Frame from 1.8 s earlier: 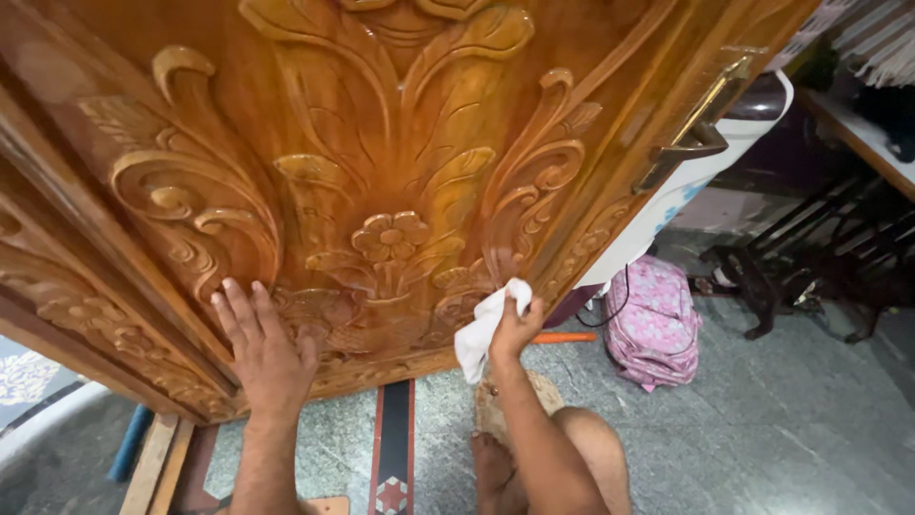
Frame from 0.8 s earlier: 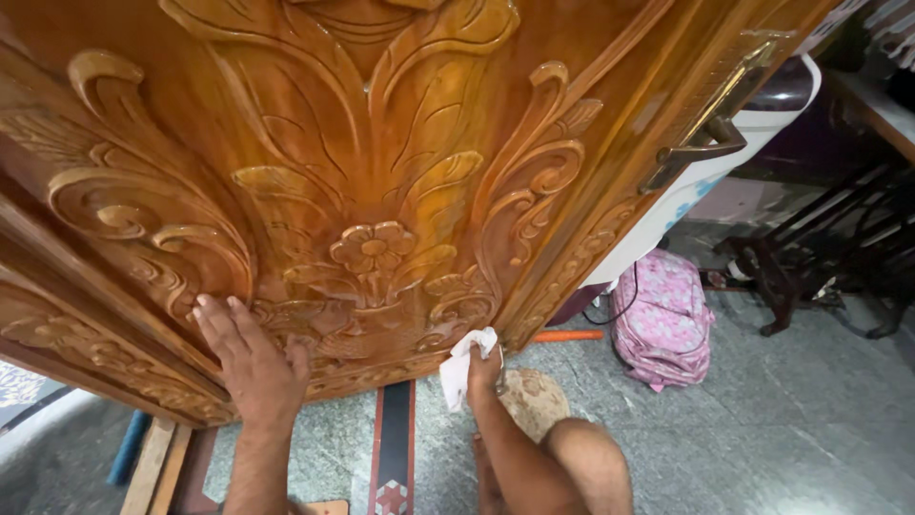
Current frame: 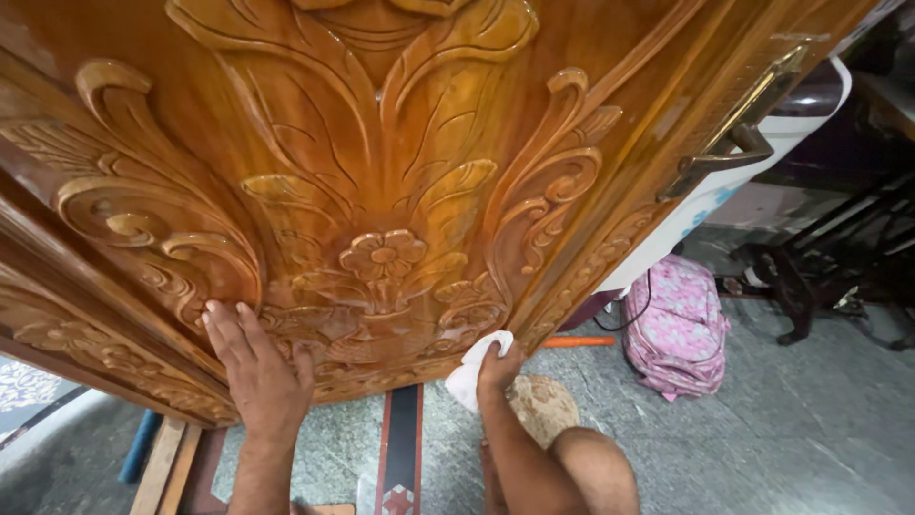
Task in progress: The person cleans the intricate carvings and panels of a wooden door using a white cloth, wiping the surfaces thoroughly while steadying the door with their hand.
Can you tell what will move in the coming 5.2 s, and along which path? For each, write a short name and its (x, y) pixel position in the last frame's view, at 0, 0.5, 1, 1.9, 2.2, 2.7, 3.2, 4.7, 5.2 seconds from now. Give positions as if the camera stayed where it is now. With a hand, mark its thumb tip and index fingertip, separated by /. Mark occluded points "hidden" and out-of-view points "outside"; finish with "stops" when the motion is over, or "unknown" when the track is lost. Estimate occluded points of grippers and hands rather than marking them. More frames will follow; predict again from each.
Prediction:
white cloth: (473, 366) (470, 373) (485, 355) (555, 254) (527, 273) (487, 338) (432, 367) (479, 216) (466, 312)
left hand: (299, 347)/(240, 306) (294, 349)/(233, 311) (288, 353)/(231, 307) (290, 344)/(226, 304) (292, 342)/(223, 306) (291, 342)/(224, 308) (459, 395)/(425, 337) (459, 135)/(497, 91) (480, 290)/(491, 260)
right hand: (494, 337)/(503, 336) (490, 344)/(499, 338) (507, 324)/(515, 328) (585, 197)/(598, 198) (522, 239)/(537, 228) (502, 287)/(512, 276) (442, 338)/(432, 325) (531, 263)/(543, 246) (526, 269)/(541, 249)

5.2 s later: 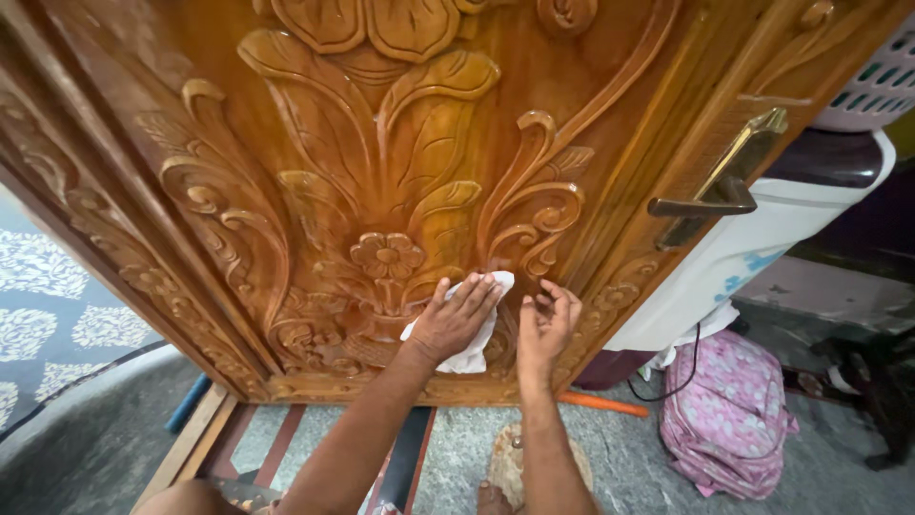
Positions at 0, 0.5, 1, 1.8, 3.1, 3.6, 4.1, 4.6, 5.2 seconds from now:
white cloth: (466, 329) (345, 282) (388, 263) (390, 348) (369, 343) (574, 293) (564, 278) (608, 214) (612, 219)
left hand: (484, 312)/(497, 285) (321, 228)/(335, 210) (405, 225)/(396, 190) (369, 325)/(358, 303) (301, 304)/(261, 311) (285, 318)/(243, 297) (346, 299)/(272, 267) (342, 303)/(273, 266) (339, 301)/(264, 264)
right hand: (527, 298)/(543, 282) (533, 297)/(544, 284) (518, 294)/(541, 277) (498, 302)/(535, 277) (389, 344)/(401, 338) (611, 304)/(621, 292) (514, 261)/(559, 248) (610, 204)/(633, 194) (539, 219)/(597, 194)

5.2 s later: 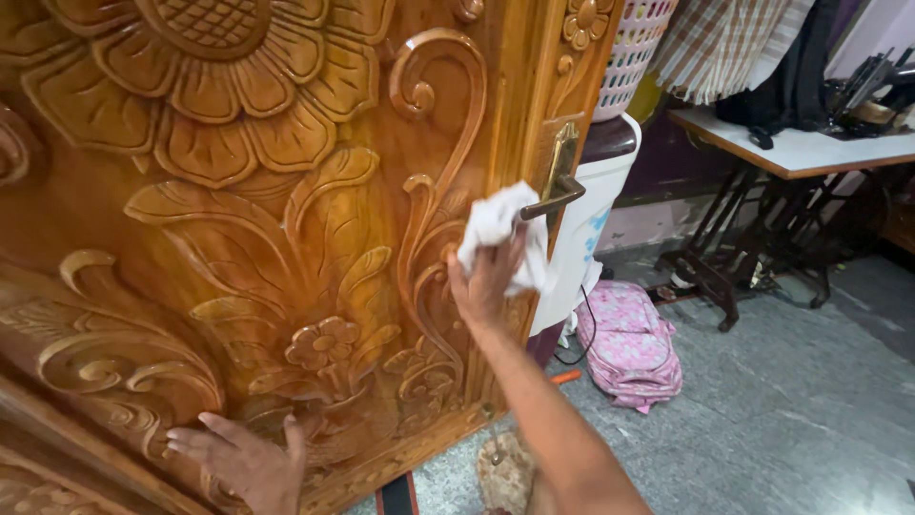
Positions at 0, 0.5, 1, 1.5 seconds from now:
white cloth: (505, 233) (513, 212) (514, 328) (540, 284)
right hand: (449, 256)/(485, 218) (467, 233)/(488, 197) (511, 317)/(534, 319) (523, 280)/(552, 275)

